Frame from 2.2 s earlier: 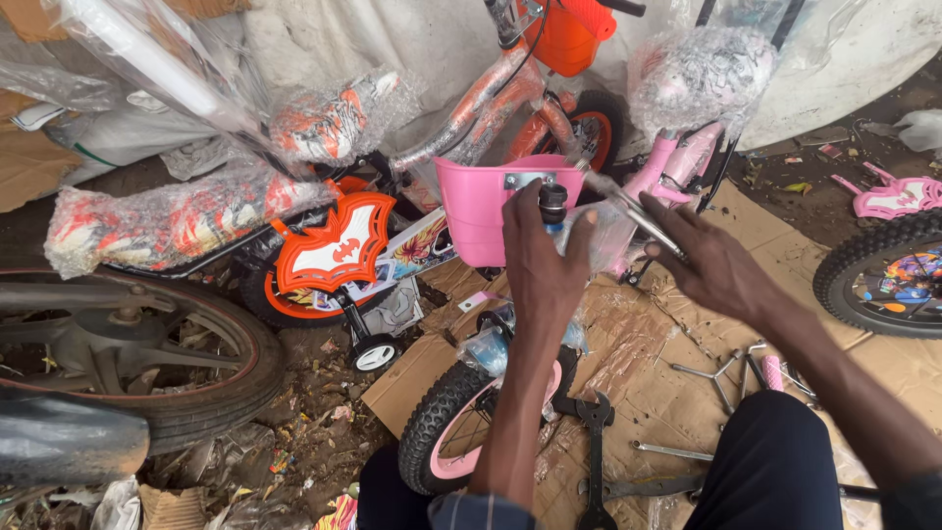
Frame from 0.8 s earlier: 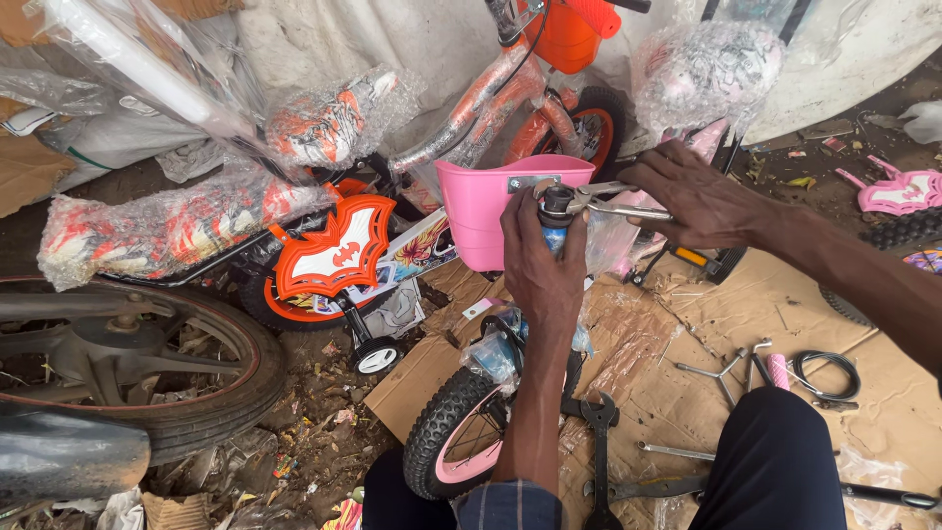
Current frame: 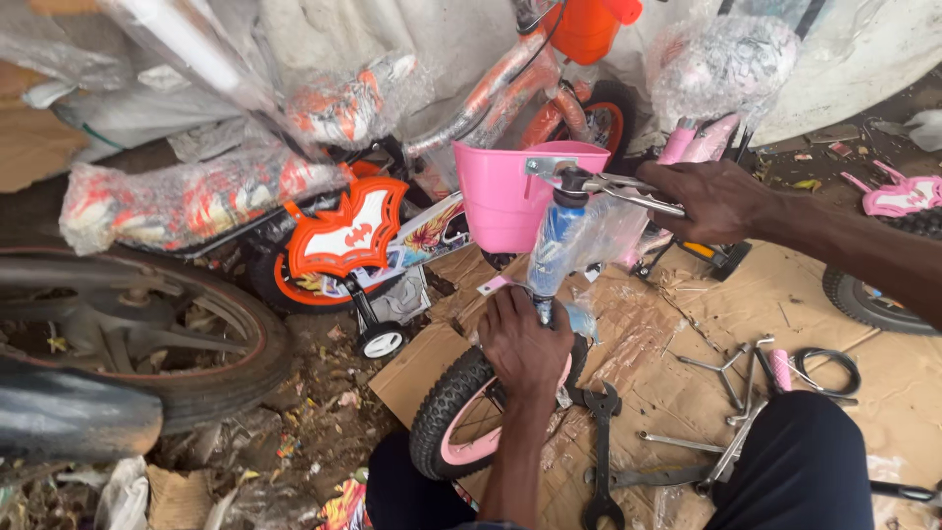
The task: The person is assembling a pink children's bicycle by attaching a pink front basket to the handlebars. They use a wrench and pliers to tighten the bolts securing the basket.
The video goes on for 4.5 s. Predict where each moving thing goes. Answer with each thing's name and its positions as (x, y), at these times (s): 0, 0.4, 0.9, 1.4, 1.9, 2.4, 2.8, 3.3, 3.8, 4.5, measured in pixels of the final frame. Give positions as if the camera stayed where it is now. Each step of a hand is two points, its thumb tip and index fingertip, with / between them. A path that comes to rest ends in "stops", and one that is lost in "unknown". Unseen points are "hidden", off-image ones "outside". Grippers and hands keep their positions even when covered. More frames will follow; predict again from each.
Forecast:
silver adjustable pliers: (615, 188) (615, 214) (622, 191) (625, 210) (619, 189) (620, 187) (613, 193) (610, 218) (630, 214) (645, 330)
left hand: (552, 298)/(515, 287) (545, 302)/(511, 291) (544, 297)/(507, 283) (545, 298)/(518, 294) (543, 299)/(512, 290) (545, 297)/(514, 289) (545, 293)/(513, 286) (546, 302)/(517, 293) (543, 301)/(515, 290) (572, 336)/(531, 323)
right hand: (653, 220)/(640, 181) (674, 270)/(665, 218) (658, 216)/(623, 165) (673, 247)/(647, 197) (674, 198)/(598, 159) (635, 199)/(609, 165) (628, 220)/(628, 205) (620, 271)/(644, 224) (650, 272)/(634, 235) (651, 356)/(644, 318)

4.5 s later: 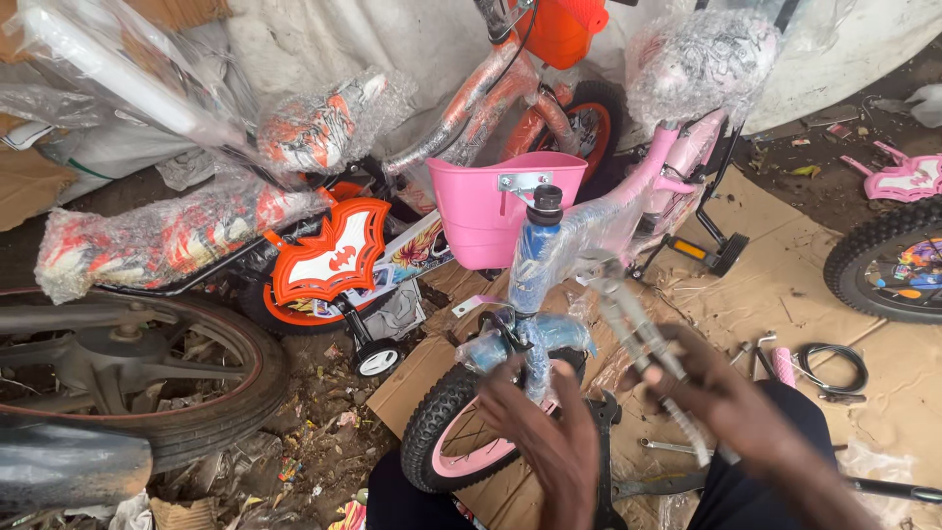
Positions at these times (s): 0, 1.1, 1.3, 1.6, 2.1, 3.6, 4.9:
silver adjustable pliers: (645, 346) (597, 394) (595, 394) (648, 364) (616, 277) (586, 262) (588, 250)
left hand: (565, 360)/(524, 346) (579, 372)/(585, 365) (578, 372)/(584, 369) (532, 362)/(505, 351) (543, 329)/(505, 317) (537, 319)/(510, 314) (539, 320)/(510, 312)
right hand: (651, 375)/(645, 332) (622, 440)/(608, 410) (597, 461)/(590, 439) (651, 410)/(643, 411) (642, 323)/(580, 289) (599, 290)/(566, 309) (601, 250)/(613, 302)

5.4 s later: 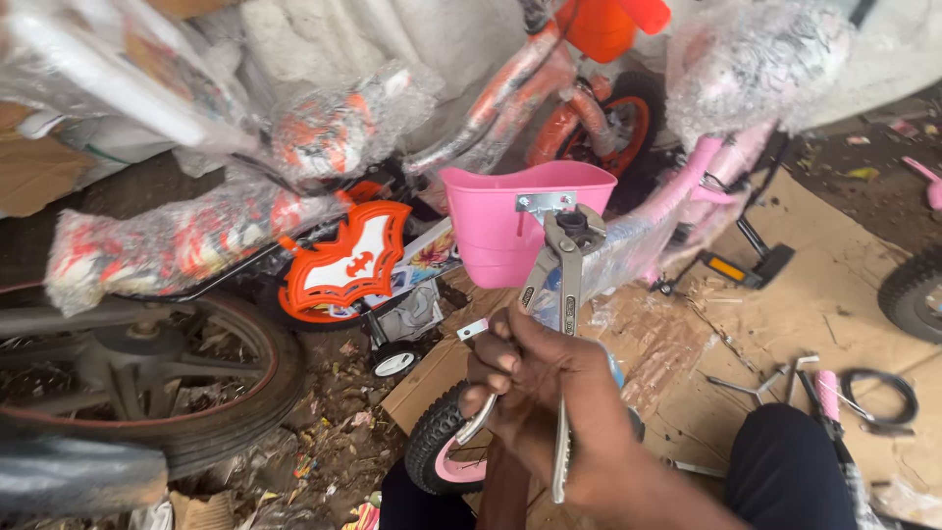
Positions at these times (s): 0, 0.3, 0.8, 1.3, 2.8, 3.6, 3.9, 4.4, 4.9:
silver adjustable pliers: (548, 306) (633, 291) (614, 278) (540, 315) (623, 314) (525, 291) (592, 321) (608, 309) (552, 325)
left hand: (552, 345)/(525, 331) (551, 342)/(524, 324) (544, 328)/(519, 326) (552, 331)/(522, 328) (551, 342)/(520, 325) (544, 348)/(526, 342) (545, 347)/(526, 338) (545, 340)/(519, 334) (551, 339)/(525, 337)
right hand: (528, 315)/(514, 343) (656, 271)/(622, 323) (638, 282)/(641, 343) (526, 297)/(494, 336) (609, 285)/(586, 335) (507, 265)/(475, 304) (577, 272)/(563, 313) (605, 294)/(606, 359) (528, 308)/(505, 339)

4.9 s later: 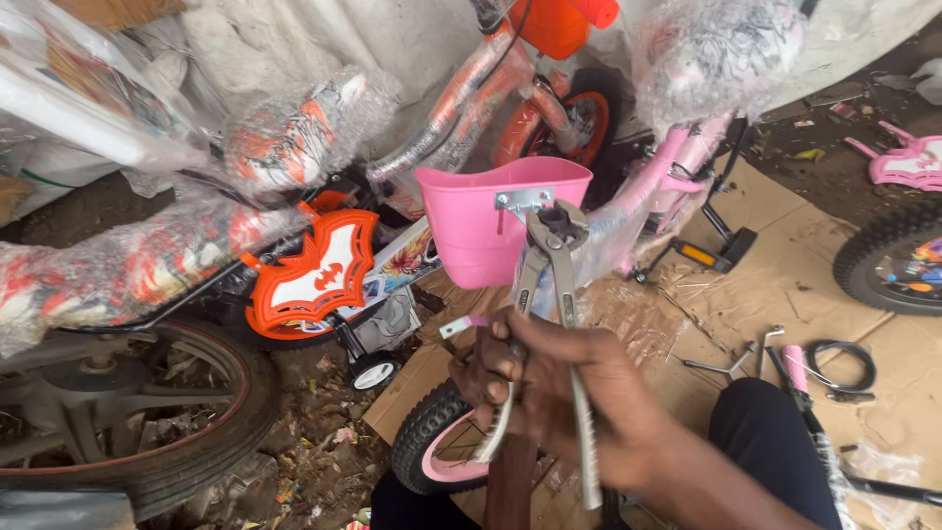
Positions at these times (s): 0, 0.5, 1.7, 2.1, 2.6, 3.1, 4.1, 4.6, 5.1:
silver adjustable pliers: (548, 317) (657, 445) (625, 486) (625, 486) (625, 486) (625, 486) (625, 486) (625, 486) (642, 452)
pink plastic basket: (490, 222) (490, 222) (421, 274) (461, 261) (434, 245) (446, 236) (450, 283) (458, 250) (503, 224)
pink children's bicycle: (596, 247) (587, 252) (569, 264) (589, 268) (578, 264) (581, 262) (582, 271) (592, 246) (592, 246)
left hand: (543, 338)/(517, 337) (547, 333)/(521, 339) (473, 348)/(471, 318) (419, 346)/(435, 318) (435, 337)/(449, 310) (475, 303)/(493, 305) (384, 384)/(423, 336) (437, 343)/(436, 316) (440, 379)/(445, 372)
right hand: (521, 304)/(499, 337) (632, 437)/(637, 454) (505, 242)/(497, 251) (493, 235)/(514, 255) (463, 154)/(470, 167) (452, 260)/(464, 219) (484, 287)/(498, 291) (672, 320)/(675, 329) (629, 450)/(660, 432)

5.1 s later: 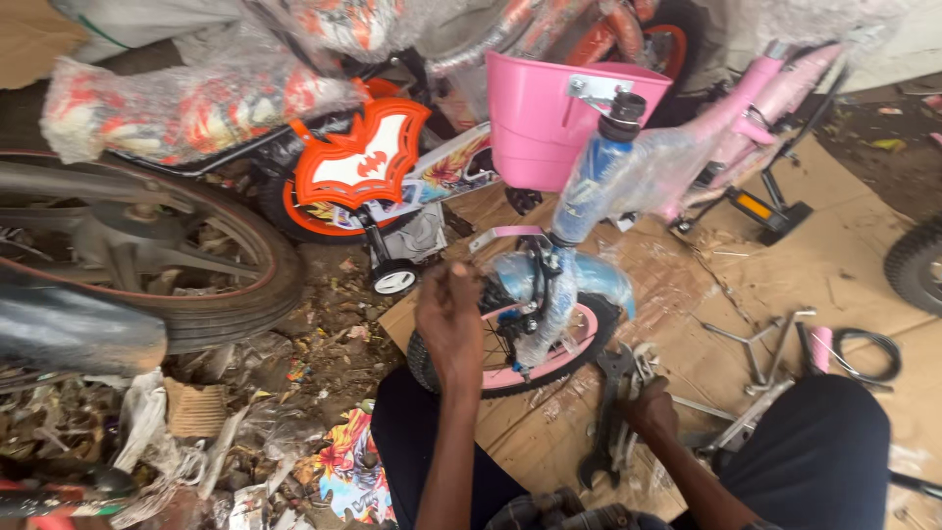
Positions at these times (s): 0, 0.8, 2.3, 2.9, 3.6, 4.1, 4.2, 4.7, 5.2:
silver adjustable pliers: (633, 400) (734, 349) (493, 296) (492, 294) (489, 273) (498, 277) (500, 293) (663, 352) (620, 375)
pink plastic basket: (556, 122) (556, 122) (556, 122) (556, 122) (556, 122) (556, 122) (556, 122) (556, 122) (533, 126)
pink children's bicycle: (636, 174) (636, 174) (636, 174) (636, 174) (636, 174) (636, 174) (636, 174) (633, 177) (608, 195)
left hand: (459, 271)/(463, 270) (536, 327)/(530, 314) (521, 280)/(518, 290) (520, 275)/(532, 286) (515, 300)/(489, 292) (511, 288)/(494, 290) (532, 292)/(495, 286) (489, 283)/(470, 275) (497, 285)/(478, 284)
right hand: (619, 400)/(653, 390) (769, 402)/(764, 343) (524, 369)/(537, 322) (535, 362)/(550, 332) (499, 358)/(500, 355) (492, 373)/(497, 348) (512, 371)/(515, 349) (646, 368)/(666, 365) (503, 84)/(556, 31)

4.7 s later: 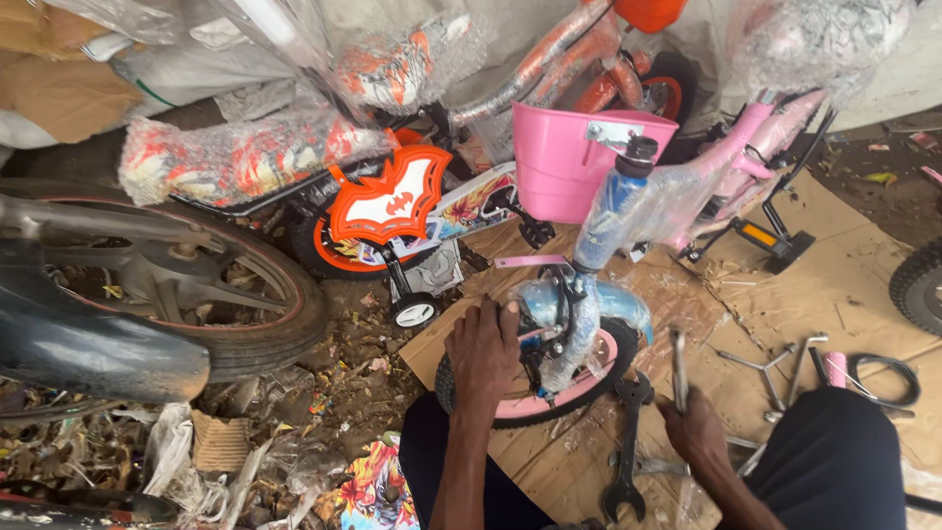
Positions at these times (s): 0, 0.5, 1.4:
silver adjustable pliers: (679, 375) (643, 390) (643, 390)
pink plastic basket: (577, 162) (549, 164) (537, 195)
pink children's bicycle: (640, 209) (619, 224) (619, 232)
left hand: (511, 308)/(491, 302) (519, 310)/(499, 311) (417, 239)/(451, 232)
right hand: (662, 393)/(682, 390) (525, 128)/(570, 83) (603, 152)/(634, 194)

